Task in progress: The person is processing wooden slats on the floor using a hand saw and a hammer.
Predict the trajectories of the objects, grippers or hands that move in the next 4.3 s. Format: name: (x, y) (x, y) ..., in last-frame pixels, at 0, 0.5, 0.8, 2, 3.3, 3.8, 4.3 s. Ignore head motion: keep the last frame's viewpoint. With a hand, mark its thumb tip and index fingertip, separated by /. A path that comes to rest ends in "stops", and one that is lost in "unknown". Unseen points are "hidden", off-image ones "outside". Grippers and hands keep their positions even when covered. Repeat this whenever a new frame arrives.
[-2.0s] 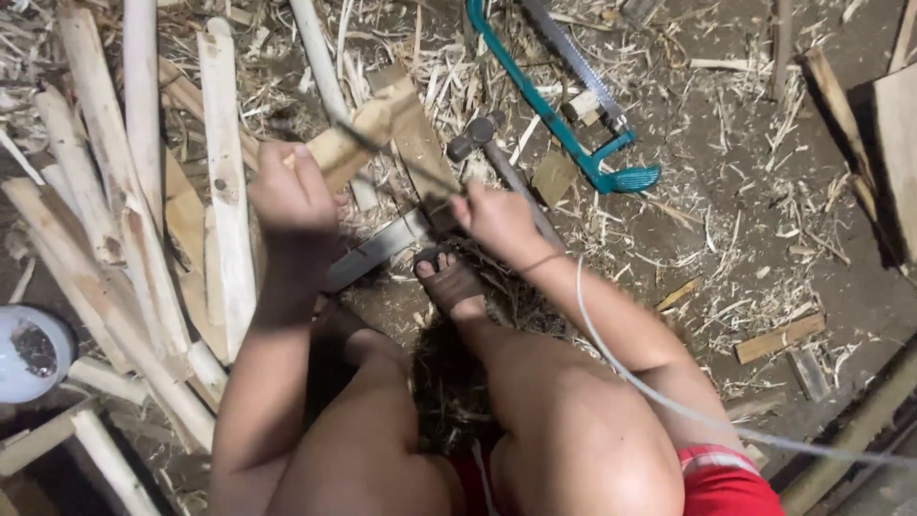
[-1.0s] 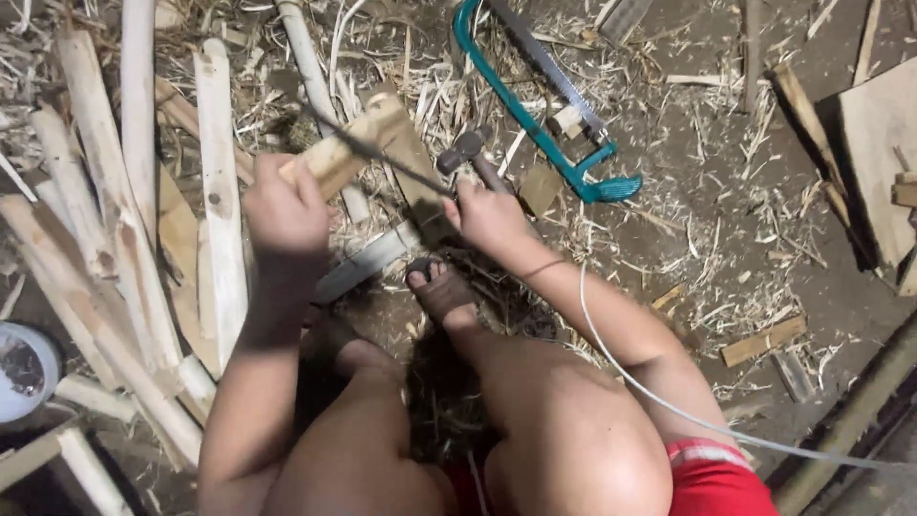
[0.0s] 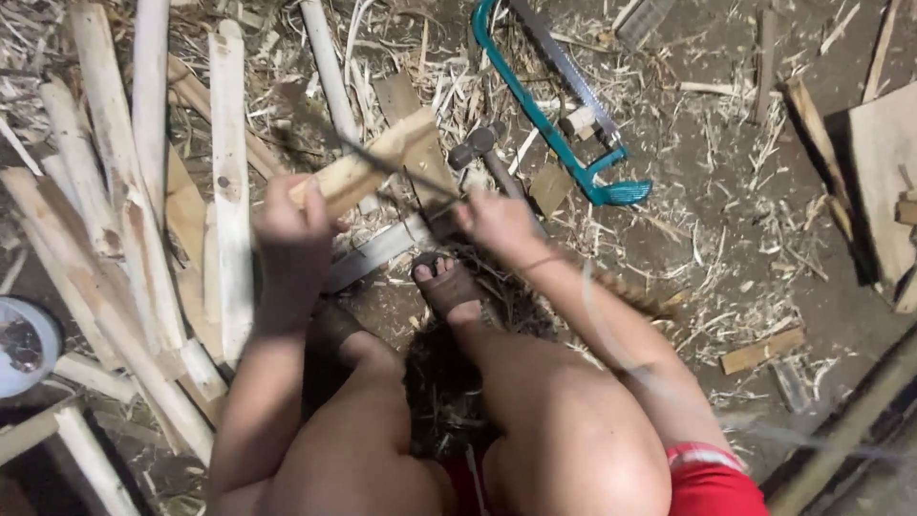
short tan wooden slat: (361, 161) (355, 164) (346, 168) (314, 136) (256, 182) (248, 189) (254, 195)
curved billhook with wrapped handle: (494, 225) (506, 202) (486, 220) (519, 192) (513, 202) stops
long pale slat with knots: (129, 179) (129, 179) (129, 179) (129, 179) (129, 179) (129, 179) (163, 229)
left hand: (319, 187)/(319, 188) (314, 195)/(308, 193) (302, 194)/(297, 191) (233, 202)/(226, 197) (245, 265)/(239, 263) (236, 277)/(226, 271) (197, 311)/(129, 316)
right hand: (459, 209)/(479, 204) (465, 192)/(487, 191) (452, 201)/(477, 188) (485, 174)/(508, 181) (490, 213)/(508, 187) stops

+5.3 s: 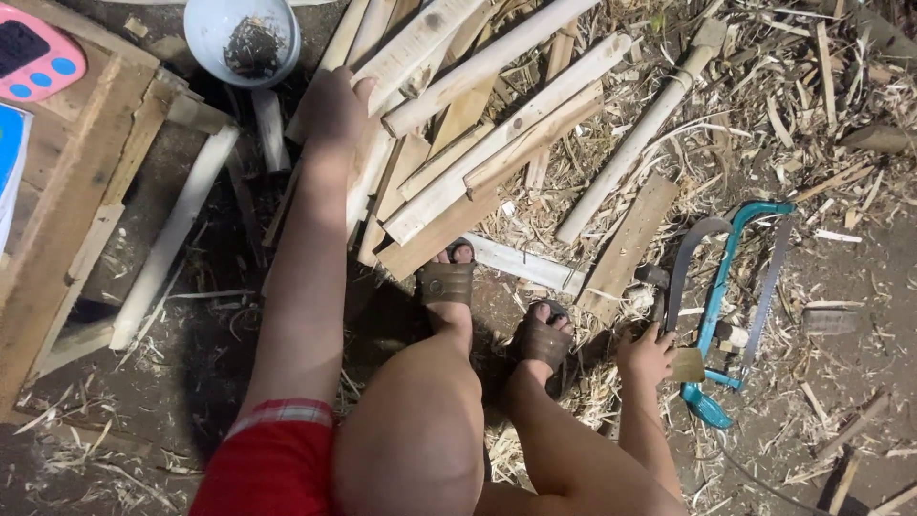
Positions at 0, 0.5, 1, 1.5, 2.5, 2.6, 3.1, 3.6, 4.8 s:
teal hacksaw: (739, 307) (739, 307) (739, 307) (739, 307) (739, 307) (739, 307) (739, 307) (739, 307) (746, 374)
flat brown wooden board: (628, 248) (628, 248) (628, 248) (628, 248) (658, 204) (641, 203) (628, 194) (520, 184) (527, 172)
long pale slat with knots: (418, 40) (414, 43) (439, 40) stops
left hand: (368, 79)/(348, 83) (364, 85)/(353, 85) (413, 146)/(393, 112) (449, 160)/(442, 144) (460, 216)/(456, 162) (460, 216)/(457, 161) (560, 236)/(548, 215) (517, 206)/(507, 199) (529, 227)/(491, 192)
right hand: (627, 331)/(657, 324) (626, 330)/(655, 324) (623, 336)/(653, 330) (625, 325)/(647, 324) (644, 297)/(645, 298) (633, 304)/(637, 305) (605, 301)/(598, 306) (737, 370)/(723, 367) (713, 428)/(716, 444)

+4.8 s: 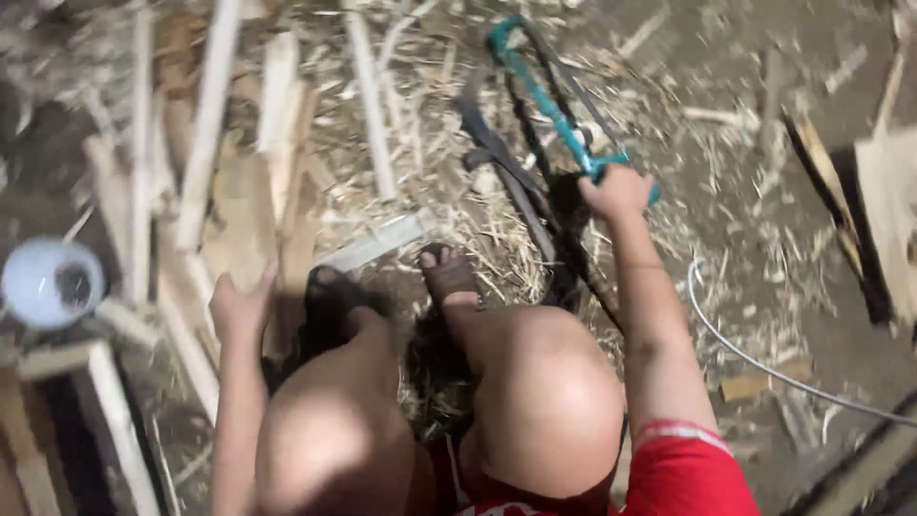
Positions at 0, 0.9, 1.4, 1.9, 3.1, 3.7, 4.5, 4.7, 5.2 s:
teal hacksaw: (562, 109) (290, 143) (276, 166) (284, 158) (289, 151) (280, 157) (293, 158) (284, 155) (304, 167)
flat brown wooden board: (241, 229) (291, 251) (279, 249) (282, 246) stops
left hand: (278, 267)/(236, 278) (304, 282)/(264, 242) (294, 267)/(266, 229) (306, 260)/(280, 221) (308, 252)/(290, 220) stops
right hand: (584, 178)/(606, 179) (375, 231)/(391, 253) (368, 237)/(386, 257) (368, 230)/(382, 247) (362, 218)/(378, 239) (351, 226)/(368, 248) (378, 234)/(390, 253) (359, 229)/(381, 240) (386, 239)/(399, 253)

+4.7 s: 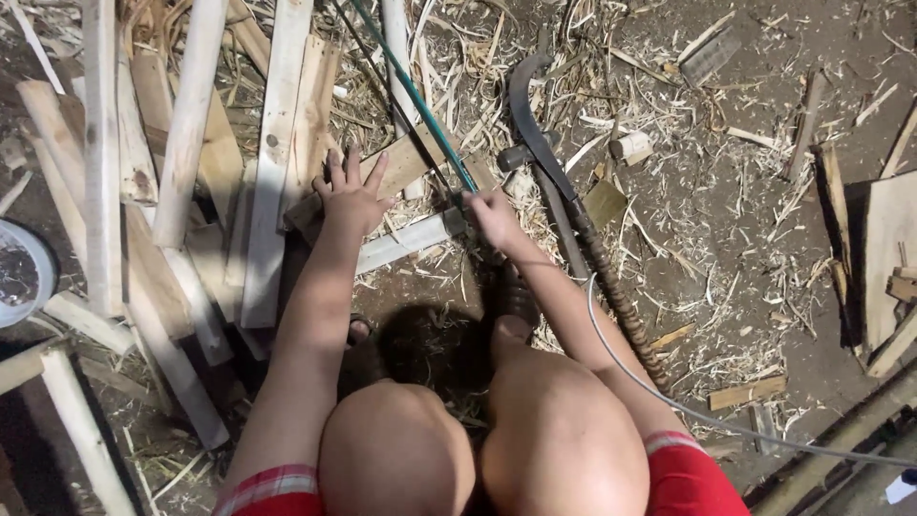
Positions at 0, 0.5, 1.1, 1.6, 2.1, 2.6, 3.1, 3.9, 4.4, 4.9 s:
teal hacksaw: (404, 86) (415, 105) (446, 149) (438, 138) (414, 90) (440, 142) (459, 161) (412, 100) (421, 104) (433, 126)
left hand: (391, 195)/(383, 153) (393, 195)/(383, 155) (391, 194)/(381, 154) (393, 194)/(381, 153) (392, 193)/(383, 153) (395, 190)/(382, 152) (394, 188)/(372, 145) stops
right hand: (463, 195)/(483, 215) (483, 214)/(486, 231) (512, 253)/(516, 272) (508, 244)/(507, 256) (459, 189)/(460, 212) (518, 245)/(515, 256) (525, 261)/(532, 283) (477, 201)/(484, 224) (482, 205)/(485, 226) (505, 225)/(507, 243)

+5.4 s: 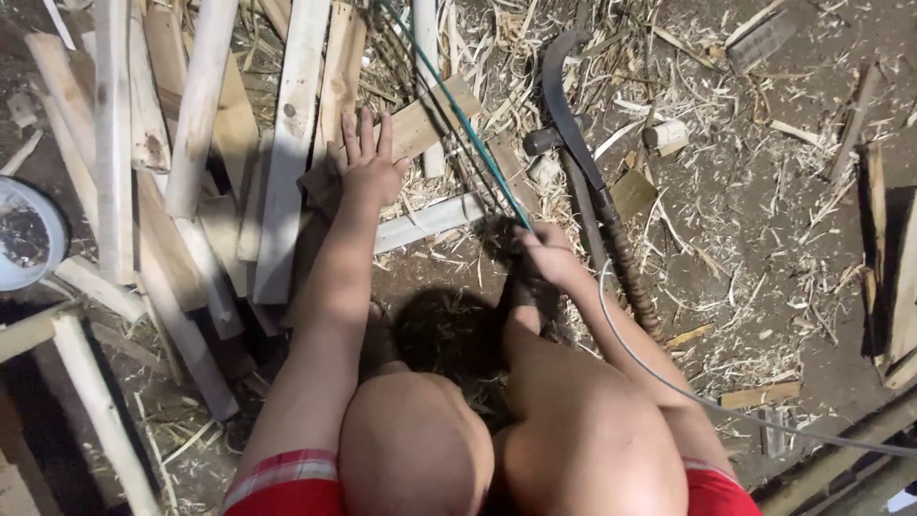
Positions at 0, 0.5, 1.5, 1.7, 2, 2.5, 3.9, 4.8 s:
teal hacksaw: (456, 115) (421, 45) (444, 94) (472, 135) (443, 78) (472, 133) (450, 102) (480, 145)
right hand: (517, 230)/(518, 244) (475, 162)/(479, 179) (494, 204)/(496, 216) (533, 253)/(532, 264) (497, 188)/(498, 205) (536, 251)/(532, 261) (502, 210)/(501, 218) (545, 259)/(543, 273)

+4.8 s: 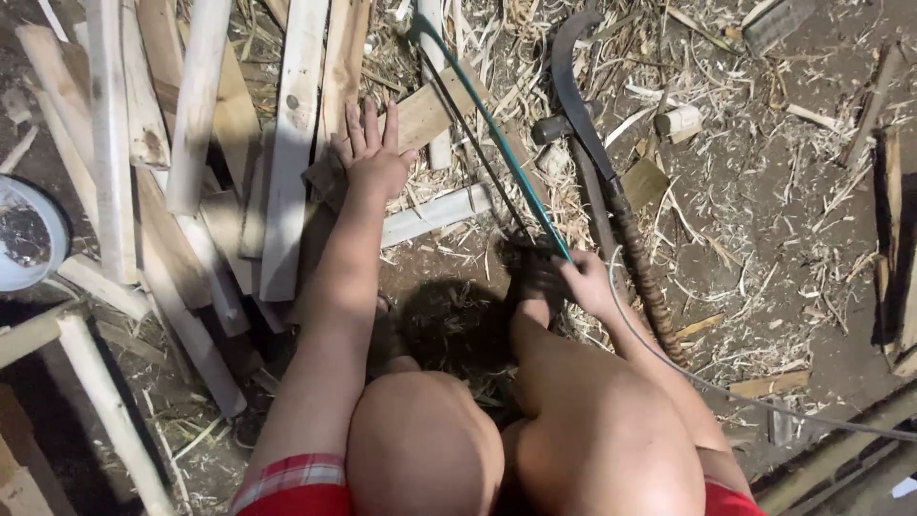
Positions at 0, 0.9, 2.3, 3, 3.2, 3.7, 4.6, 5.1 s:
teal hacksaw: (490, 140) (462, 90) (425, 15) (455, 66) (469, 86) (463, 65) (479, 110) (432, 20)
flat brown wooden board: (396, 129) (394, 130) (383, 117) (381, 112) (381, 113) (383, 109) (381, 102) (380, 99)
left hand: (412, 145)/(388, 102) (412, 146)/(388, 105) (404, 140)/(388, 90) (403, 126)/(381, 83) (404, 126)/(382, 84) (405, 124)/(384, 80) (401, 118)/(379, 73) (401, 119)/(375, 73)
right hand: (557, 260)/(554, 275) (518, 199)/(516, 201) (461, 116)/(462, 133) (510, 177)/(506, 187) (523, 197)/(521, 210) (516, 180)/(512, 194) (545, 233)/(539, 241) (490, 138)/(484, 150)

